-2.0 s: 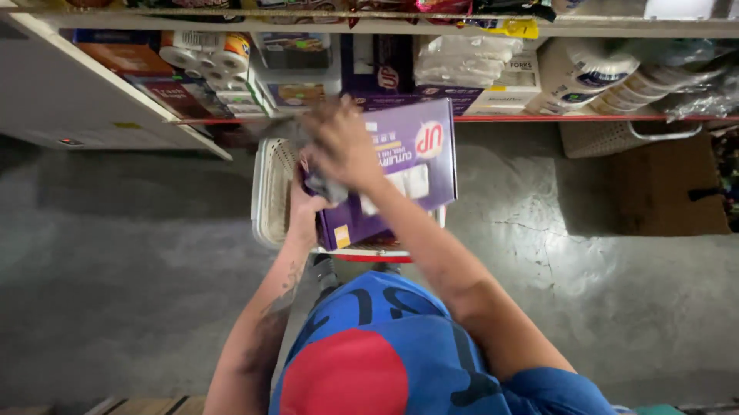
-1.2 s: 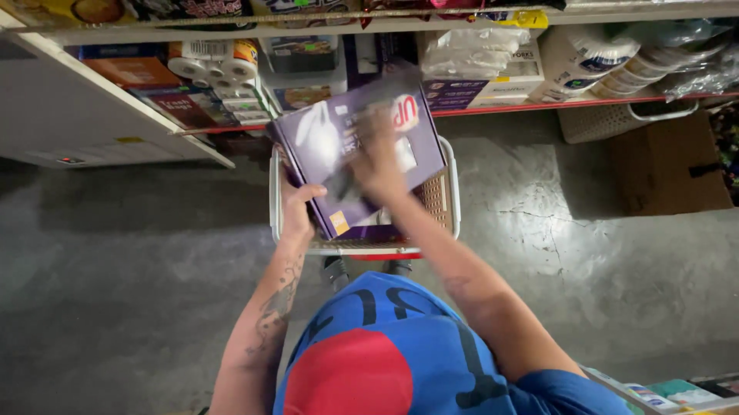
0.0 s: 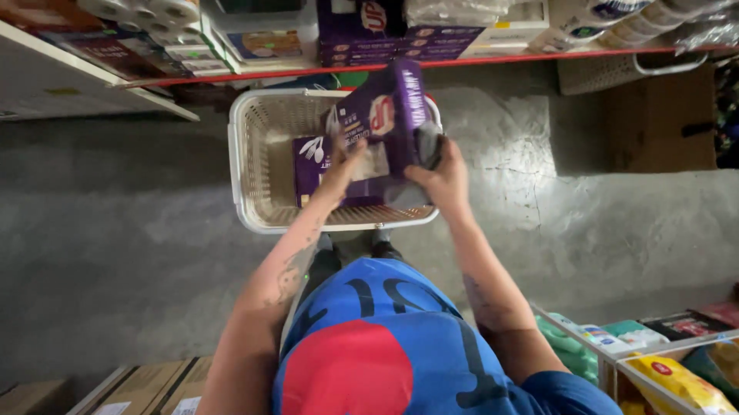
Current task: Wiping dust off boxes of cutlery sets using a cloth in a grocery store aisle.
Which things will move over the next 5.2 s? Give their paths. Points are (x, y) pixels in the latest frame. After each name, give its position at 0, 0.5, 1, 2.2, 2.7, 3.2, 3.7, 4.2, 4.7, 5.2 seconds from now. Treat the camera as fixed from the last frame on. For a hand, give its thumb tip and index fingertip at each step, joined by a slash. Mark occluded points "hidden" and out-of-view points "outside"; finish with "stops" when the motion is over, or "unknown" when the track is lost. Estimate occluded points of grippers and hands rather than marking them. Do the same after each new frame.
purple cutlery set box: (381, 121) (361, 154) (352, 150) (357, 159) (380, 163) (388, 173) (369, 131) (390, 151) (371, 128) (394, 165)
grey cloth: (423, 156) (320, 124) (328, 140) (391, 121) (413, 150) (453, 195) (400, 129) (323, 149) (337, 174) (357, 60)
left hand: (372, 127)/(343, 115) (311, 128)/(327, 136) (335, 154)/(309, 141) (355, 153)/(334, 139) (375, 193)/(364, 163) (344, 156)/(340, 131) (327, 157)/(329, 139) (350, 180)/(332, 147) (328, 171)/(322, 138) (349, 192)/(343, 129)
right hand: (406, 175)/(431, 140) (323, 164)/(323, 135) (327, 159)/(337, 134) (387, 135)/(402, 119) (427, 130)/(409, 126) (435, 174)/(441, 175) (408, 169)/(413, 121) (336, 164)/(318, 135) (358, 205)/(347, 176) (373, 28)/(383, 23)

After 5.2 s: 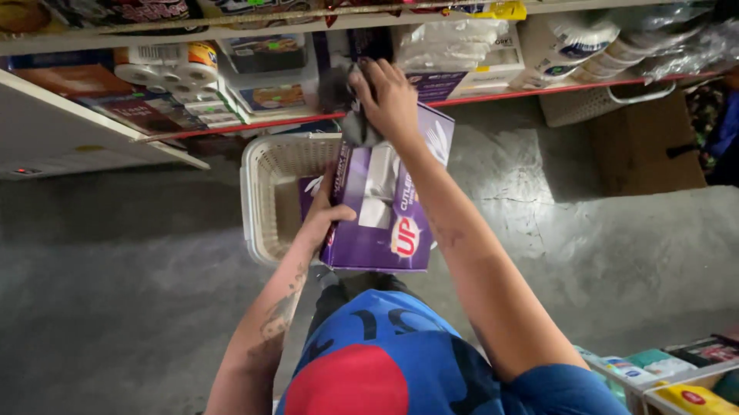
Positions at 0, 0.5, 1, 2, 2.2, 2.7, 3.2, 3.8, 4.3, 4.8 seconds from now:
purple cutlery set box: (388, 190) (366, 160) (408, 195) (382, 176) (364, 169) (357, 148) (349, 57) (350, 47) (341, 50) (343, 62)
grey cloth: (350, 101) (341, 172) (352, 163) (381, 122) (397, 153) (431, 218) (415, 137) (426, 138) (399, 105) (399, 120)
left hand: (348, 216)/(340, 161) (334, 199)/(318, 168) (372, 223)/(350, 192) (351, 209)/(337, 172) (334, 198)/(326, 172) (318, 171)/(319, 167) (314, 82)/(313, 105) (333, 77)/(325, 91) (317, 79)/(316, 97) (324, 113)/(317, 121)
right hand: (362, 75)/(370, 71) (354, 217)/(348, 184) (356, 158)/(346, 132) (380, 99)/(385, 93) (395, 146)/(402, 136) (412, 193)/(408, 195) (402, 115)/(399, 127) (411, 117)/(409, 130) (398, 91)/(394, 96) (407, 108)/(414, 107)

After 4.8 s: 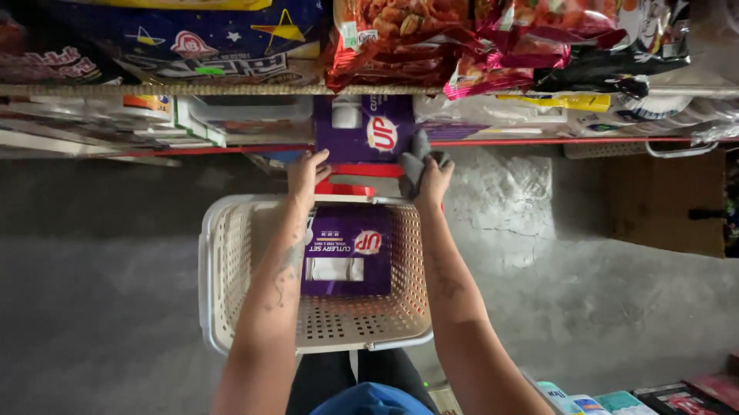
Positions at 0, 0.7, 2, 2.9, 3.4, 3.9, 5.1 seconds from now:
purple cutlery set box: (363, 127) (359, 120) hidden (368, 96) stops
purple cutlery set box: (344, 251) (344, 251) (339, 267) (325, 282) (368, 316) (378, 303) (412, 317)
grey cloth: (416, 164) (386, 183) (378, 252) (388, 246) (193, 258) (207, 315) (484, 217)
left hand: (325, 150)/(314, 152) (336, 156)/(312, 136) (290, 266)/(279, 264) (293, 315)/(269, 274) (278, 381)/(238, 300) (281, 360)/(248, 296) (324, 368)/(306, 286)
right hand: (428, 153)/(434, 150) (393, 172)/(412, 132) (386, 252)/(396, 247) (395, 230)/(402, 223) (263, 309)/(240, 254) (276, 350)/(268, 286) (463, 229)/(459, 214)

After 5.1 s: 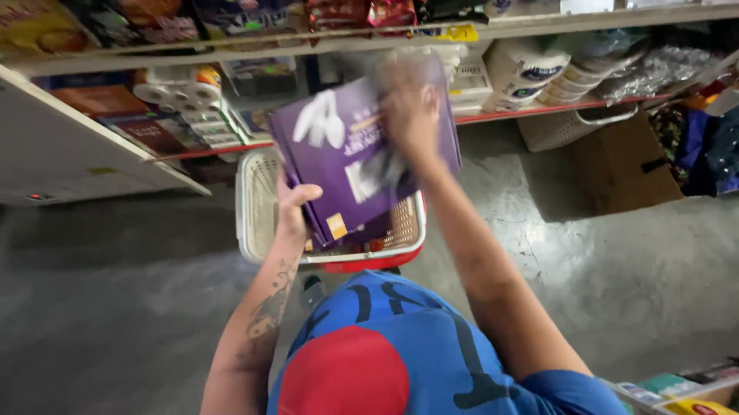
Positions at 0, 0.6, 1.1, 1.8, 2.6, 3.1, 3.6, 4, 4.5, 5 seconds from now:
purple cutlery set box: (360, 152) (334, 133) (319, 140) (339, 176) (322, 161) (360, 104) (330, 133) (321, 150) (309, 146) (316, 148)
grey cloth: (393, 98) (424, 88) (411, 88) (392, 147) (431, 192) (397, 139) (335, 145) (328, 117) (349, 145) (372, 137)
left hand: (315, 197)/(301, 150) (290, 192)/(290, 164) (276, 203)/(276, 170) (297, 218)/(278, 174) (261, 199)/(261, 172) (350, 124)/(333, 110) (312, 116)/(306, 125) (316, 147)/(271, 147) (305, 154)/(273, 139) (310, 158)/(279, 138)
right hand: (383, 105)/(381, 101) (420, 121)/(417, 99) (414, 115)/(414, 95) (373, 89)/(381, 81) (408, 167)/(399, 156) (383, 148)/(411, 123) (339, 168)/(342, 141) (318, 147)/(323, 131) (345, 157)/(346, 143) (366, 140)/(368, 129)

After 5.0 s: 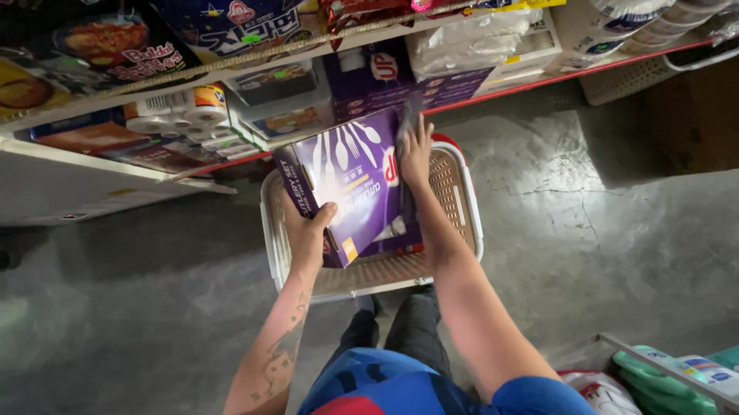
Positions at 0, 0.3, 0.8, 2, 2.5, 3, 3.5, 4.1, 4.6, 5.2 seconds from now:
purple cutlery set box: (346, 184) (356, 195) (403, 205) (429, 177) (438, 173) (401, 175) (381, 192) (371, 120) (366, 107) (360, 103)
grey cloth: (408, 133) (373, 172) (481, 253) (385, 136) (371, 178) (437, 150) (440, 186) (432, 116) (427, 102) (429, 93)
left hand: (342, 201)/(301, 177) (363, 220)/(321, 189) (394, 300)/(379, 232) (399, 223)/(374, 182) (423, 223)/(399, 193) (403, 221)/(361, 188) (352, 226)/(337, 202) (334, 145)/(338, 146) (331, 108)/(335, 122) (340, 132)/(315, 115)
right hand: (400, 137)/(403, 123) (377, 194)/(382, 169) (471, 188)/(440, 174) (384, 175)/(382, 134) (393, 196)/(387, 182) (447, 177)/(441, 144) (438, 192)/(435, 198) (419, 133)/(424, 132) (413, 117)/(417, 117) (429, 95)/(430, 96)

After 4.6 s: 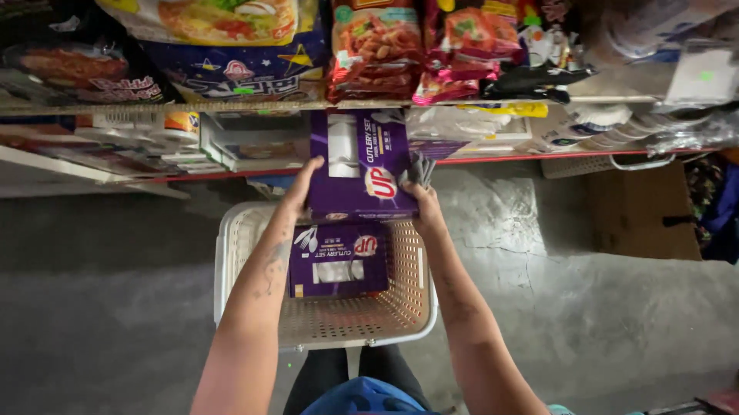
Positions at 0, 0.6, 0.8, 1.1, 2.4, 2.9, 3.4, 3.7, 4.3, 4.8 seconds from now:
purple cutlery set box: (360, 164) (352, 154) (353, 137) (353, 144) hidden hidden (313, 151) (313, 151) (313, 151) hidden
purple cutlery set box: (338, 261) (338, 261) (338, 261) (338, 261) (329, 275) (331, 281) (314, 288) (334, 306) (339, 305) (334, 317)
grey cloth: (418, 173) (417, 158) (401, 187) (379, 182) (374, 261) (367, 280) (381, 272) (403, 223) (387, 214) (290, 199)
left hand: (328, 159)/(325, 168) (330, 180)/(306, 156) (321, 167)/(304, 156) (319, 174)/(309, 160) (309, 284)/(312, 272) (307, 295)/(287, 294) (271, 287)/(259, 283) (294, 327)/(276, 284) (291, 328)/(257, 268) (285, 312)/(239, 253)
right hand: (403, 184)/(406, 184) (417, 161)/(417, 159) (404, 193)/(421, 171) (384, 188)/(400, 155) (373, 270)/(387, 264) (359, 281)/(378, 276) (380, 283)/(385, 273) (402, 236)/(418, 211) (370, 239)/(393, 197) (288, 240)/(271, 210)

